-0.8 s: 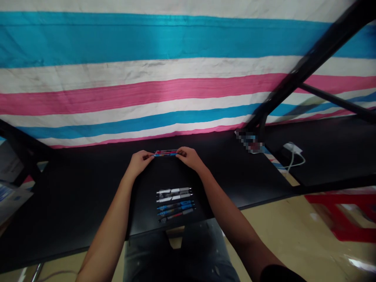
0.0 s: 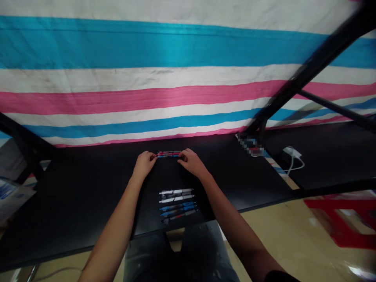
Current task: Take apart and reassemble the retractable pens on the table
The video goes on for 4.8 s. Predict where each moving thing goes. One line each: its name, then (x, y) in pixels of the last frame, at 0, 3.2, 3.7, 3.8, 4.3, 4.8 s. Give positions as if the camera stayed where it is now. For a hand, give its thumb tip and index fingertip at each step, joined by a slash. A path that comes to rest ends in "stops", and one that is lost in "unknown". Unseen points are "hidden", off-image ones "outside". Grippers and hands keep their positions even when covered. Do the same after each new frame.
blue retractable pen: (168, 157) (176, 158) stops
white retractable pen (barrel): (170, 192) (159, 153) (159, 152) (157, 152) (167, 154) (170, 159)
left hand: (156, 157)/(157, 158) (160, 158)/(158, 156) (159, 157)/(157, 155) (159, 157)/(157, 154) (166, 158)/(167, 157) (171, 162)/(172, 160)

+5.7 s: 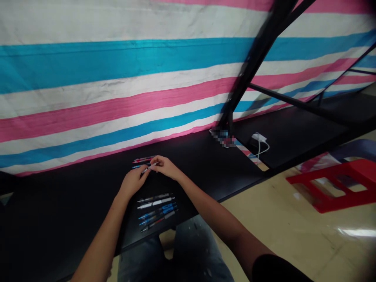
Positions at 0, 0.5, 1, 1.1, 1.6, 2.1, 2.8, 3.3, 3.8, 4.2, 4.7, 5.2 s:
white retractable pen (barrel): (149, 168) (147, 168) (147, 167) (146, 167) (146, 166) (141, 168) (141, 169) (138, 172) stops
thin pen ink refill: hidden hidden hidden hidden hidden hidden (152, 162) (149, 163) (145, 164) stops
left hand: (150, 170)/(151, 170) (148, 170)/(149, 168) (147, 170)/(149, 168) (147, 170)/(149, 168) (146, 169)/(148, 168) (144, 169)/(146, 170) (145, 170)/(148, 169) (145, 169)/(146, 170) stops
right hand: (150, 167)/(151, 165) (149, 168)/(150, 165) (150, 167)/(151, 164) (150, 167)/(150, 164) (151, 164)/(151, 161) (166, 147)/(165, 150) (155, 158)/(159, 160) (156, 158)/(155, 159) stops

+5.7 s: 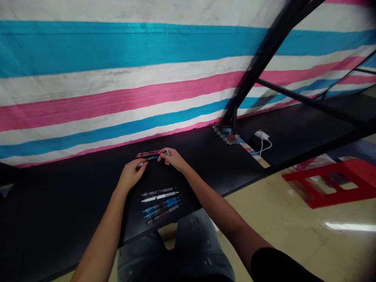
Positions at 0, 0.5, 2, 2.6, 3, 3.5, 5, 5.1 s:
translucent pen grip section: (168, 152) (168, 153) (167, 154) (166, 156) (167, 157) (167, 154) (162, 159) (161, 160)
right hand: (160, 154)/(159, 154) (159, 154)/(160, 157) (157, 157)/(160, 158) (158, 157)/(157, 159) (159, 158)/(156, 158) (158, 154)/(157, 157) (154, 160)/(152, 161) (154, 161)/(152, 161)

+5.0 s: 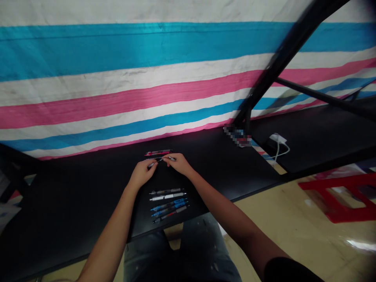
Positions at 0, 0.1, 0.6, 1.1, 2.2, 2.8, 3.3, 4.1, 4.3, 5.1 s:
translucent pen grip section: (171, 158) (171, 159) (175, 159) (171, 154) (169, 155) (168, 155) (167, 156) (168, 151) stops
thin pen ink refill: (160, 159) (161, 159) (160, 156) (161, 156) (161, 156) (159, 155) (157, 155) (158, 151) stops
left hand: (157, 163)/(159, 163) (157, 164)/(159, 163) (156, 161)/(158, 162) (156, 162)/(158, 163) (156, 162)/(156, 163) (154, 161)/(155, 161) (153, 159)/(152, 156) (150, 158)/(152, 156) (149, 158)/(152, 155) (149, 155)/(145, 155)
right hand: (164, 159)/(162, 159) (163, 160)/(161, 160) (171, 147)/(169, 156) (166, 155)/(166, 154) (166, 156)/(166, 154) (167, 157)/(165, 154) (166, 156)/(165, 159) (169, 151)/(169, 153) (170, 149)/(169, 155) (169, 152)/(169, 153)

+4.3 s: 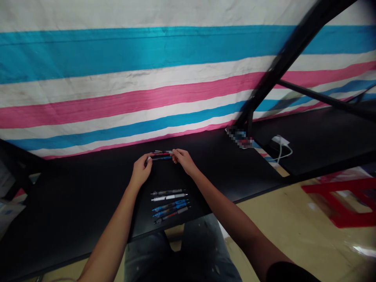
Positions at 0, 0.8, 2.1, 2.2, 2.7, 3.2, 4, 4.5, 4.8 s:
white retractable pen (barrel): (149, 160) (149, 169) (149, 167) (149, 168) (148, 168) (148, 168) (149, 168) (146, 169) (146, 170)
left hand: (151, 159)/(154, 155) (151, 155)/(147, 156) (150, 154)/(149, 155) (150, 154)/(149, 155) (149, 155)/(147, 155) (150, 155)/(146, 156) stops

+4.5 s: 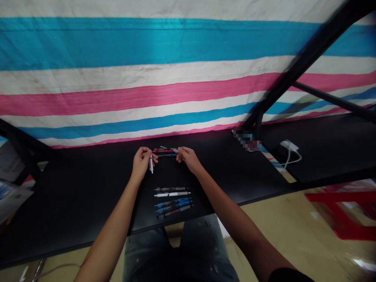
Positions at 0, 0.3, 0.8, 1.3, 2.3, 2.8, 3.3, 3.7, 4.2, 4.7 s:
white retractable pen (barrel): (151, 164) (150, 165) (151, 166) (149, 165) (147, 164) (145, 163) (142, 161) (141, 160) (142, 161) (145, 163)
left hand: (152, 149)/(149, 151) (152, 150)/(148, 152) (152, 150)/(148, 152) (150, 149)/(146, 151) (147, 149)/(144, 151) (146, 149)/(143, 152) (142, 148)/(140, 152) (141, 146)/(139, 153) (141, 145)/(139, 153) (145, 146)/(142, 153)

